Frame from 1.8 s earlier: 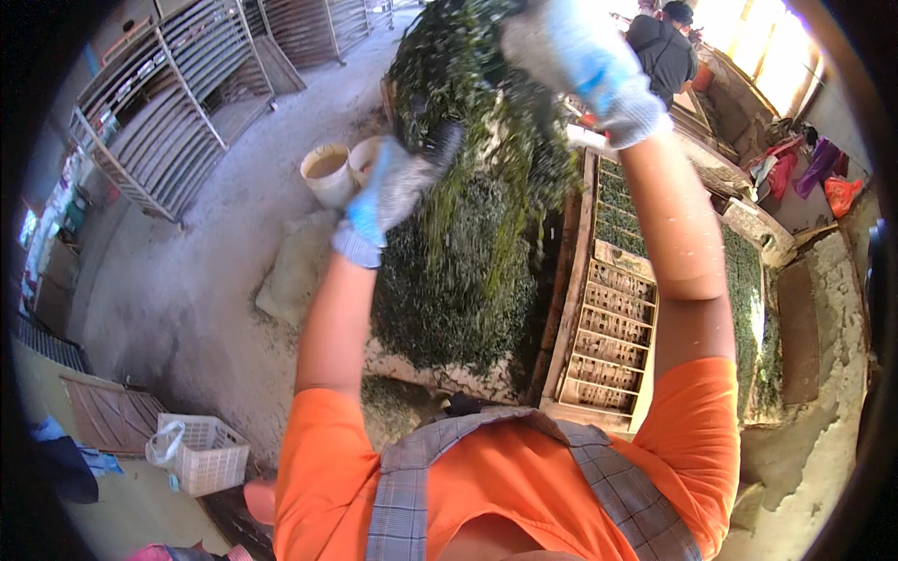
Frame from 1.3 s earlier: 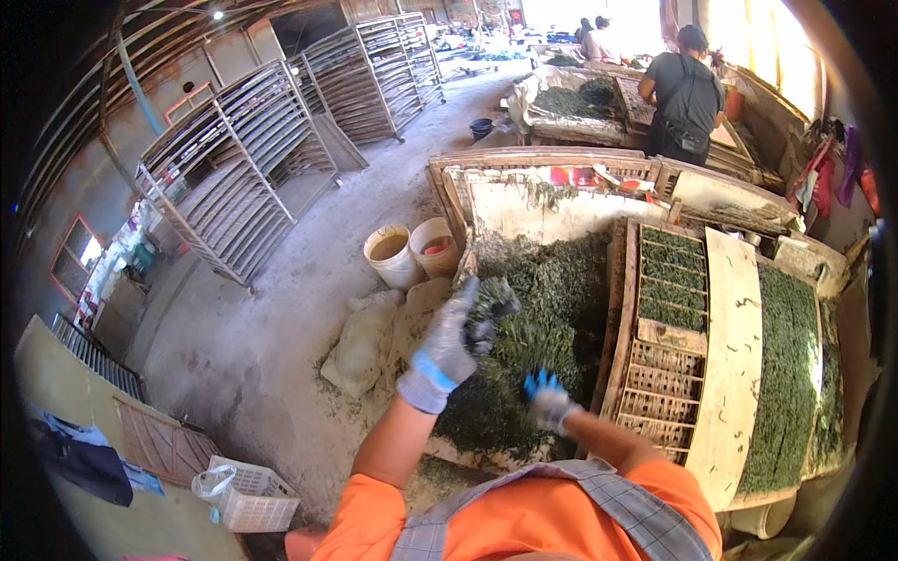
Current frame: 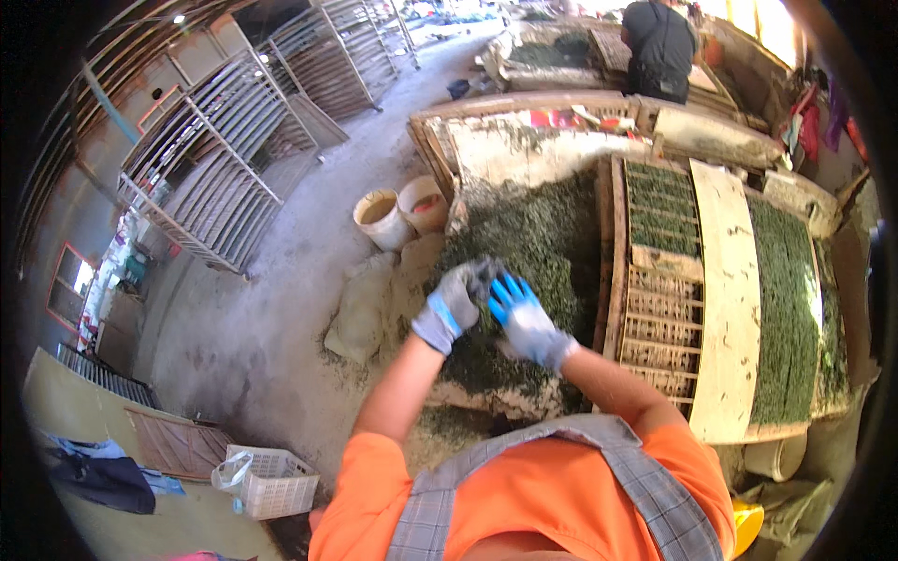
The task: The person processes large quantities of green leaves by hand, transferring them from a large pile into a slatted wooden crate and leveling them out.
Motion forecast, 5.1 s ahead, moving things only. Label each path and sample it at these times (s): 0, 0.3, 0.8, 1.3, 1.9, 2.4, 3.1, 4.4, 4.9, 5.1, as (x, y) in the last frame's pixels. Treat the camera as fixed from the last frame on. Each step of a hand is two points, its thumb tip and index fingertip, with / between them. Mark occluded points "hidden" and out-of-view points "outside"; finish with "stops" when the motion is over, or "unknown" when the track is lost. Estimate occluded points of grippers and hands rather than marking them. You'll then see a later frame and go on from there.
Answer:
bunch of green leaves: (488, 283) (445, 196) (410, 169) (368, 220) (479, 240) (469, 260) (605, 315) (660, 296) (652, 303) (657, 313)
left hand: (482, 274)/(494, 259) (398, 118)/(415, 124) (387, 97)/(415, 91) (319, 187)/(334, 162) (458, 201)/(470, 193) (470, 271)/(483, 255) (616, 325)/(625, 317) (582, 247)/(577, 244) (598, 249)/(589, 234) (576, 249)/(580, 220)
right hand: (495, 335)/(482, 291) (491, 294)/(478, 257) (502, 281)/(511, 243) (524, 318)/(520, 319) (492, 287)/(478, 274) (493, 256)/(485, 244) (627, 282)/(591, 284) (676, 298)/(675, 293) (666, 306)/(671, 299) (667, 316)/(675, 308)

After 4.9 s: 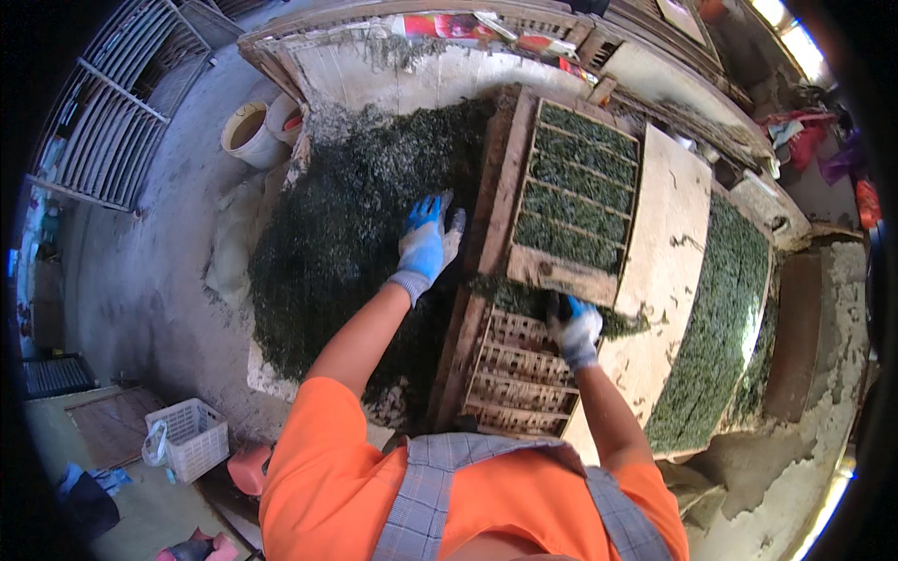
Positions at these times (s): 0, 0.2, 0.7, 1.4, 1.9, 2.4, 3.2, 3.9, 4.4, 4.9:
bunch of green leaves: (533, 302) (539, 312) (536, 323) (527, 303) (571, 319) (574, 315) (573, 310) (566, 316) (540, 308) (566, 303)
small clump of green leaves: hidden hidden (467, 121) (407, 123) (614, 245) hidden hidden hidden hidden hidden
left hand: (463, 227)/(454, 201) (443, 208)/(454, 166) (451, 112)/(455, 109) (408, 126)/(416, 104) (591, 262)/(614, 217) (531, 323)/(539, 283) (567, 341)/(582, 313) (538, 336)/(547, 303) (505, 347)/(514, 317) (534, 324)/(526, 299)
right hand: (550, 311)/(560, 301) (550, 322)/(563, 313) (555, 317)/(563, 321) (537, 317)/(551, 304) (607, 265)/(609, 242) (592, 331)/(596, 309) (638, 331)/(643, 324) (572, 342)/(580, 310) (544, 304)/(537, 279) (503, 303)/(498, 282)

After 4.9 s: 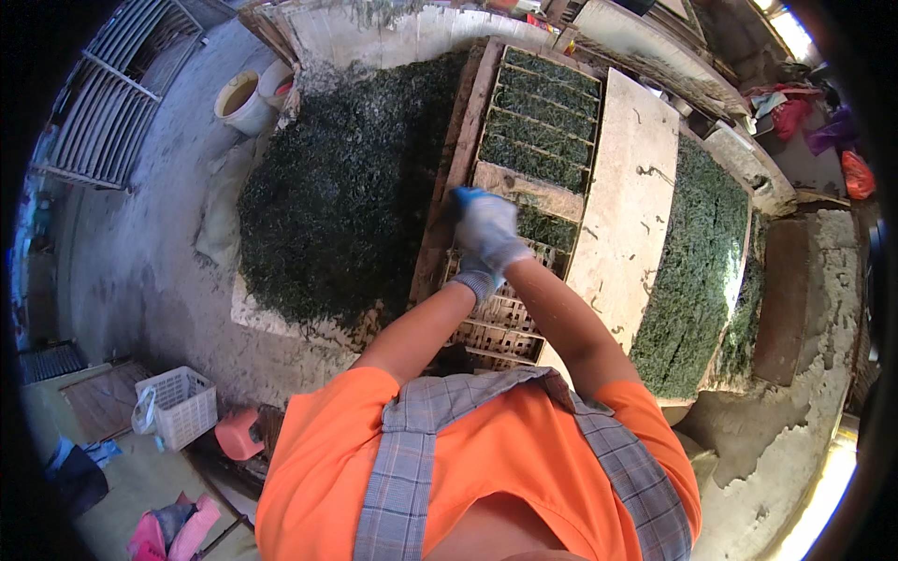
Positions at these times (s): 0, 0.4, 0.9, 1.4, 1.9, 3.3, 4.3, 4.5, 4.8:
small flat wooden board: (530, 191) (530, 191) (510, 184) (500, 211) (521, 220) stops
bunch of green leaves: (536, 224) (524, 217) (507, 219) hidden hidden hidden hidden hidden hidden
bunch of green leaves: hidden hidden hidden hidden hidden (137, 148) (331, 203) (255, 172) (217, 125)
left hand: (508, 252)/(500, 230) (508, 257)/(498, 227) (468, 220)/(462, 189) (458, 206)/(447, 188) (441, 322)/(438, 288) (146, 210)/(166, 167) (197, 213)/(224, 192) (198, 203)/(222, 189) (243, 195)/(262, 168)
right hand: (472, 219)/(468, 202) (534, 226)/(525, 212) (526, 189)/(531, 169) (514, 222)/(513, 203) (448, 235)/(449, 204) (97, 93)/(120, 66) (342, 206)/(345, 174) (275, 158)/(268, 124) (191, 74)/(225, 60)

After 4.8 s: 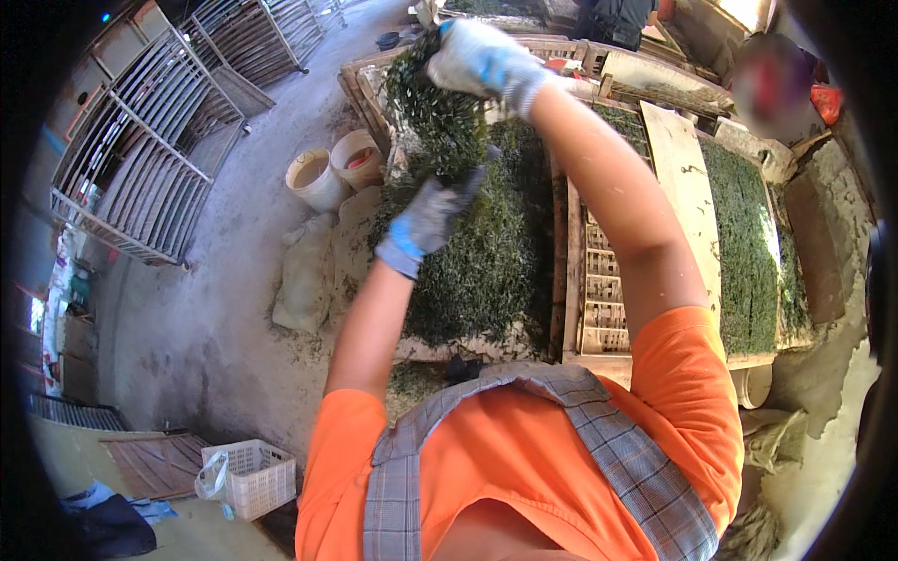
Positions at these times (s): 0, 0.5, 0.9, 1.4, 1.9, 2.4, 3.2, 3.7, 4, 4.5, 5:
bunch of green leaves: (442, 119) (452, 223) (296, 36) (492, 214) (640, 246) (604, 248) (605, 265) (609, 283) (606, 280) (622, 232) (636, 240)
small clump of green leaves: hidden hidden hidden hidden hidden hidden hidden (485, 142) (498, 146) (624, 121) hidden
left hand: (453, 183)/(465, 165) (439, 176)/(459, 176) outside (501, 171)/(523, 186) (603, 246)/(606, 251) (564, 232)/(562, 233) (514, 166)/(502, 162) (496, 141)/(488, 140) (502, 148)/(500, 139) (622, 116)/(631, 97) (588, 230)/(581, 195)
right hand: (440, 70)/(459, 72) (451, 260)/(436, 221) (479, 295)/(481, 294) (516, 178)/(465, 187) (680, 240)/(675, 224) (630, 258)/(623, 249) (615, 265)/(621, 259) (617, 283)/(624, 271) (616, 286)/(624, 272) (628, 208)/(616, 205) (670, 250)/(674, 236)

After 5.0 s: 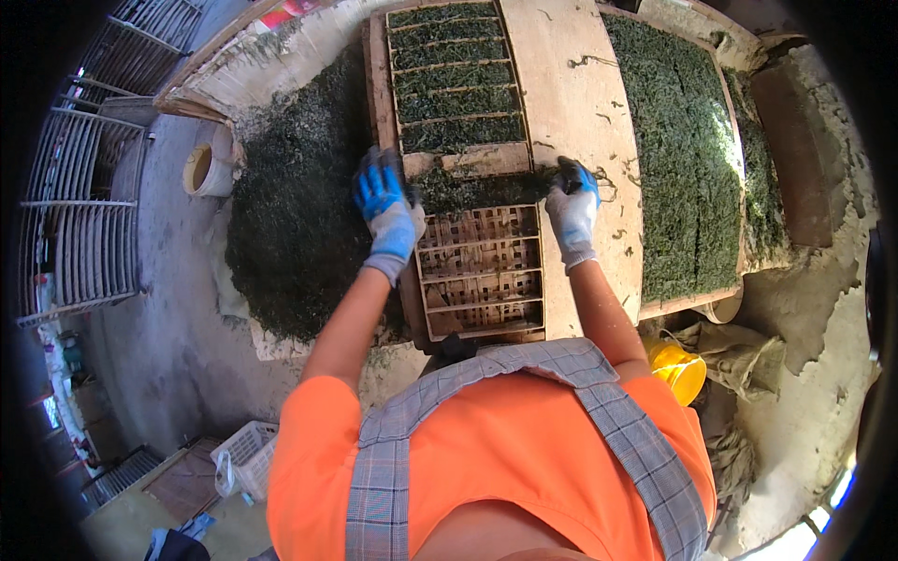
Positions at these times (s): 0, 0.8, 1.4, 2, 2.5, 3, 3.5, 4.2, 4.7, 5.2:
bunch of green leaves: (480, 192) (477, 193) (458, 196) (469, 215) (438, 194) (484, 192) (454, 195) (427, 200) (450, 192) (483, 189)
small tuft of green leaves: hidden hidden hidden (315, 116) (382, 43) hidden hidden hidden hidden hidden
left hand: (417, 188)/(394, 150) (459, 241)/(452, 202) (393, 175)/(397, 159) (326, 120)/(323, 111) (358, 48)/(368, 22) (450, 225)/(453, 191) (546, 201)/(549, 147) (350, 213)/(343, 204) (454, 261)/(446, 228) (479, 218)/(464, 204)
right hand: (555, 183)/(559, 162) (440, 139)/(450, 134) (474, 210)/(472, 190) (491, 216)/(496, 203) (466, 125)/(435, 116) (512, 212)/(502, 182) (462, 226)/(476, 202) (438, 224)/(436, 202) (438, 187)/(444, 194) (413, 224)/(409, 214)

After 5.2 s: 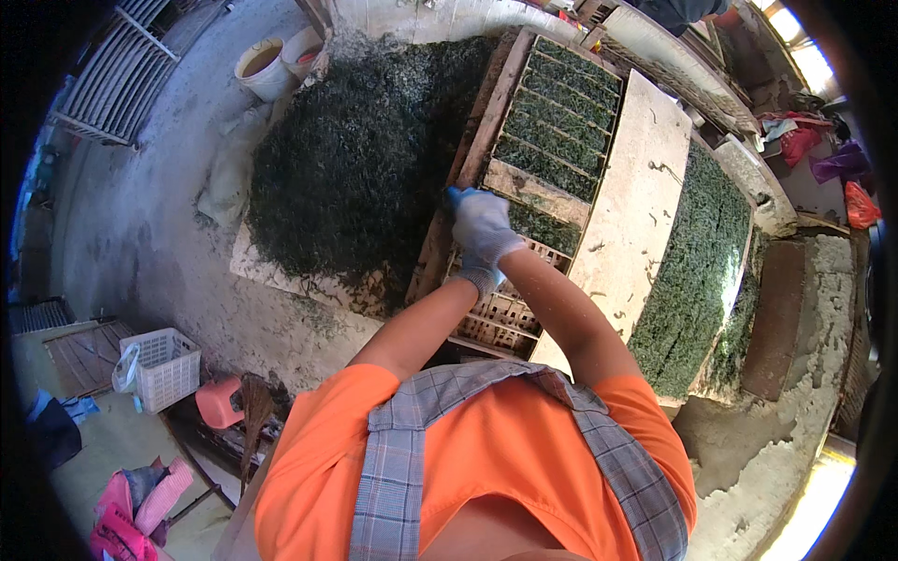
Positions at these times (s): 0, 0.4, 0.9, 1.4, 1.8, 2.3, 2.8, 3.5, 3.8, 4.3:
small flat wooden board: (537, 192) (537, 192) (537, 192) (537, 192) (534, 185) (541, 195) (620, 229) (517, 219) (513, 215) (520, 220)
bunch of green leaves: (530, 224) (505, 213) (530, 217) (515, 216) (518, 223) (518, 223) (518, 223) hidden hidden hidden
left hand: (511, 247)/(501, 228) (509, 259)/(499, 227) (504, 255)/(504, 222) (475, 211)/(484, 183) (489, 219)/(474, 177) (477, 204)/(477, 175) (520, 263)/(496, 258) (452, 208)/(462, 206) (451, 273)/(441, 250) (429, 270)/(424, 274)
right hand: (463, 220)/(462, 210) (506, 216)/(515, 183) (544, 229)/(548, 206) (528, 230)/(539, 217) (546, 195)/(542, 197) (563, 228)/(565, 207) (619, 265)/(631, 249) (538, 242)/(539, 214) (533, 233)/(532, 220) (544, 283)/(541, 275)

